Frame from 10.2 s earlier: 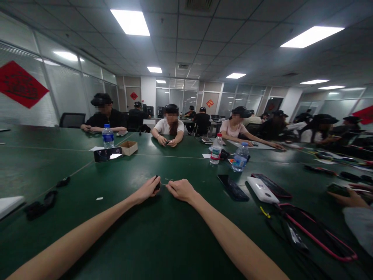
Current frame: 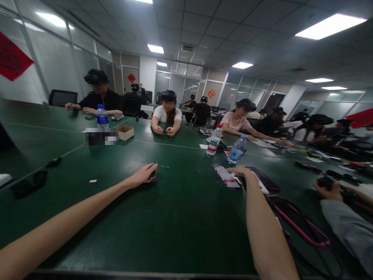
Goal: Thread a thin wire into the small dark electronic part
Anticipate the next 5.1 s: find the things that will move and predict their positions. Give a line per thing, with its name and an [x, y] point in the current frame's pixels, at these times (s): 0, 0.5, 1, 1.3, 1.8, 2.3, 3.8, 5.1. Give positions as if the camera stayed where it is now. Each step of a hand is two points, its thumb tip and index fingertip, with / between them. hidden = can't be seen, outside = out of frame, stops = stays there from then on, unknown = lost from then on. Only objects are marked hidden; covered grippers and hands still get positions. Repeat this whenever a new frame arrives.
thin metal wire tool: hidden [211, 158] [162, 166] [156, 174] [157, 172] stops
left hand: [158, 165]/[156, 173] [157, 164]/[156, 172] [153, 159]/[153, 167] [155, 161]/[155, 171] [153, 159]/[153, 170] stops
right hand: [226, 170]/[233, 175] [207, 161]/[210, 162] [164, 169]/[165, 170] [157, 176]/[162, 178] [159, 174]/[164, 177] [160, 174]/[165, 177] [163, 172]/[167, 174] [162, 177]/[161, 173]

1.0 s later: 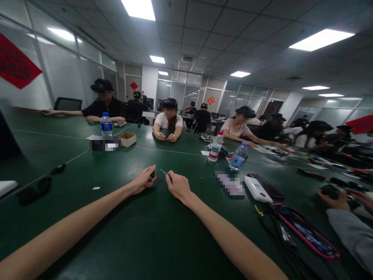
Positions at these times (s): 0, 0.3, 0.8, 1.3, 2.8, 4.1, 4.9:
thin metal wire tool: [164, 173] [159, 181] [159, 178] stops
right hand: [166, 176]/[168, 177] [160, 182]/[165, 184] [162, 180]/[166, 183] [163, 181]/[167, 184] [166, 178]/[170, 181] [164, 183]/[164, 180] [164, 181]/[168, 183]

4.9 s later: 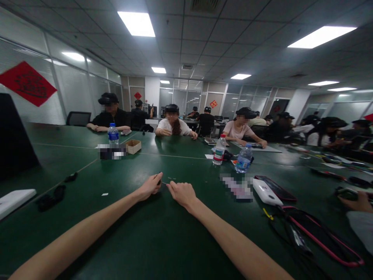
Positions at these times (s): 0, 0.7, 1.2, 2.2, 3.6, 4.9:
thin metal wire tool: [165, 184] [165, 184] [165, 185] [175, 173] [168, 181] [164, 194]
right hand: [168, 186]/[172, 188] [168, 186]/[172, 189] [167, 186]/[171, 190] [177, 178]/[179, 182] [171, 185]/[171, 184] [169, 193]/[171, 195]

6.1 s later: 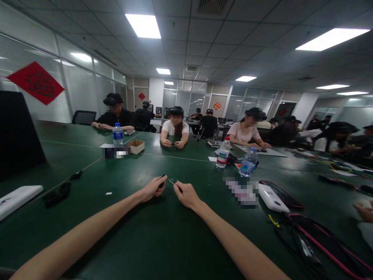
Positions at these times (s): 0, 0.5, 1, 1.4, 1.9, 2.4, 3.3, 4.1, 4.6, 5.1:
small dark electronic part: [161, 184] [161, 181] [161, 181] [162, 182] [162, 183] [162, 182] [168, 181] [171, 186] [168, 175] [165, 175]
left hand: [166, 176]/[164, 185] [163, 173]/[163, 183] [163, 173]/[163, 183] [165, 174]/[164, 182] [164, 173]/[164, 182] [163, 173]/[164, 182] [169, 171]/[169, 180] [173, 171]/[175, 180] [169, 168]/[168, 178] [166, 168]/[166, 177]
right hand: [175, 186]/[175, 191] [172, 188]/[172, 190] [170, 191]/[168, 186] [171, 190]/[169, 185] [171, 189]/[171, 190] [171, 189]/[173, 191] [173, 184]/[176, 188] [176, 181]/[179, 184] [174, 181]/[177, 186] [173, 181]/[176, 186]

